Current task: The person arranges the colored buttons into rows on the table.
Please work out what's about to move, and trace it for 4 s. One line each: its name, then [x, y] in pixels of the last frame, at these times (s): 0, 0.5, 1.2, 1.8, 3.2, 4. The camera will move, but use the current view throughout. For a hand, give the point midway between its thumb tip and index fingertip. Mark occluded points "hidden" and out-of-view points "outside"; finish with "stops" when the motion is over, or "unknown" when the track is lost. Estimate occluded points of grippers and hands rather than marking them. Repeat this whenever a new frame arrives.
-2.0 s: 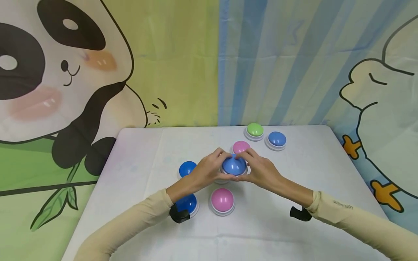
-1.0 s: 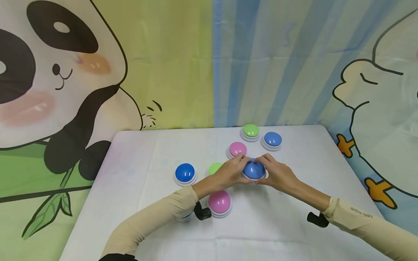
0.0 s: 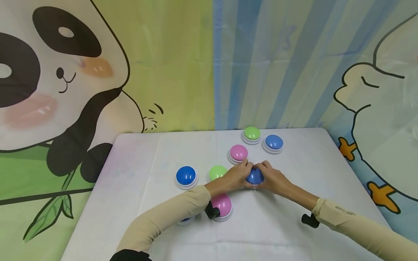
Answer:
left hand: [255, 178] [254, 178] [242, 164] [236, 133] [243, 134] [238, 134]
right hand: [254, 179] [253, 178] [253, 175] [256, 141] [251, 137] [248, 135]

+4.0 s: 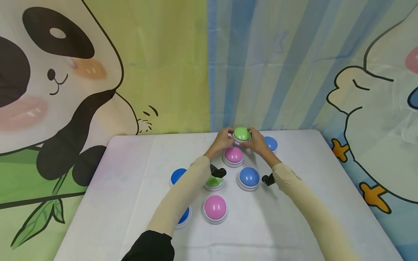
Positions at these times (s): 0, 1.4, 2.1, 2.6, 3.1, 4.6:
green button: [242, 136] [248, 164] [251, 180] [255, 190] [255, 197] [255, 211]
left hand: [233, 135] [243, 164] [245, 182] [249, 192] [250, 199] [250, 215]
right hand: [243, 137] [250, 167] [254, 183] [258, 193] [259, 201] [256, 213]

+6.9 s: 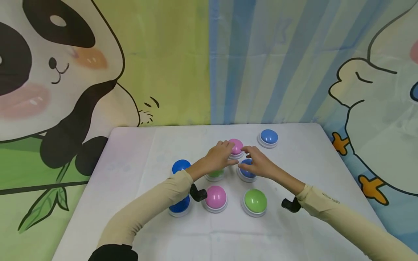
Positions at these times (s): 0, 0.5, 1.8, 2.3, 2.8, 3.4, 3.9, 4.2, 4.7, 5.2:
right hand: [239, 158] [234, 150] [232, 149] [233, 148] [233, 148] [234, 148] [233, 150] [234, 150] [237, 149] [239, 155]

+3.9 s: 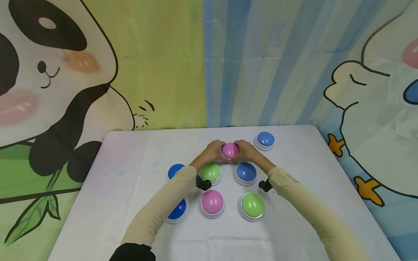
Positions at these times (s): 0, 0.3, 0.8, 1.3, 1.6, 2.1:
pink button: [230, 152] [230, 152] [233, 150] [237, 156] [240, 160] [246, 165]
left hand: [228, 155] [227, 155] [229, 153] [232, 158] [235, 163] [241, 168]
right hand: [230, 153] [230, 153] [233, 152] [236, 158] [239, 163] [245, 167]

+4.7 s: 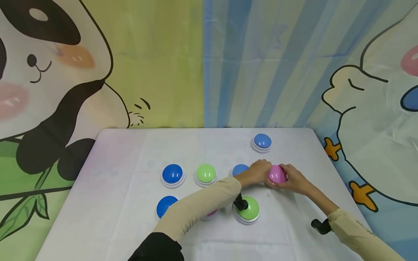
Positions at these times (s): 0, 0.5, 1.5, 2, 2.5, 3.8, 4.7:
light blue button: [262, 143] [262, 143] [262, 143] [262, 142] [262, 142] [260, 139] [268, 190]
left hand: [272, 181] [272, 181] [252, 137] [258, 143] [258, 143] [255, 142] [264, 192]
right hand: [275, 177] [275, 177] [267, 146] [262, 143] [263, 142] [261, 141] [272, 192]

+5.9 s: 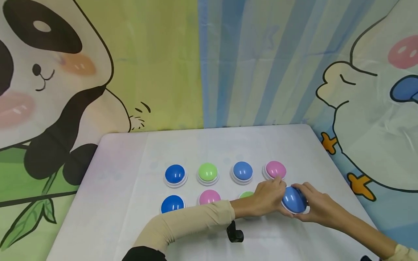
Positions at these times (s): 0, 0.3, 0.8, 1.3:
light blue button: [293, 200] [291, 202] [288, 205] [285, 205]
left hand: [288, 205] [285, 206] [282, 207] [278, 204]

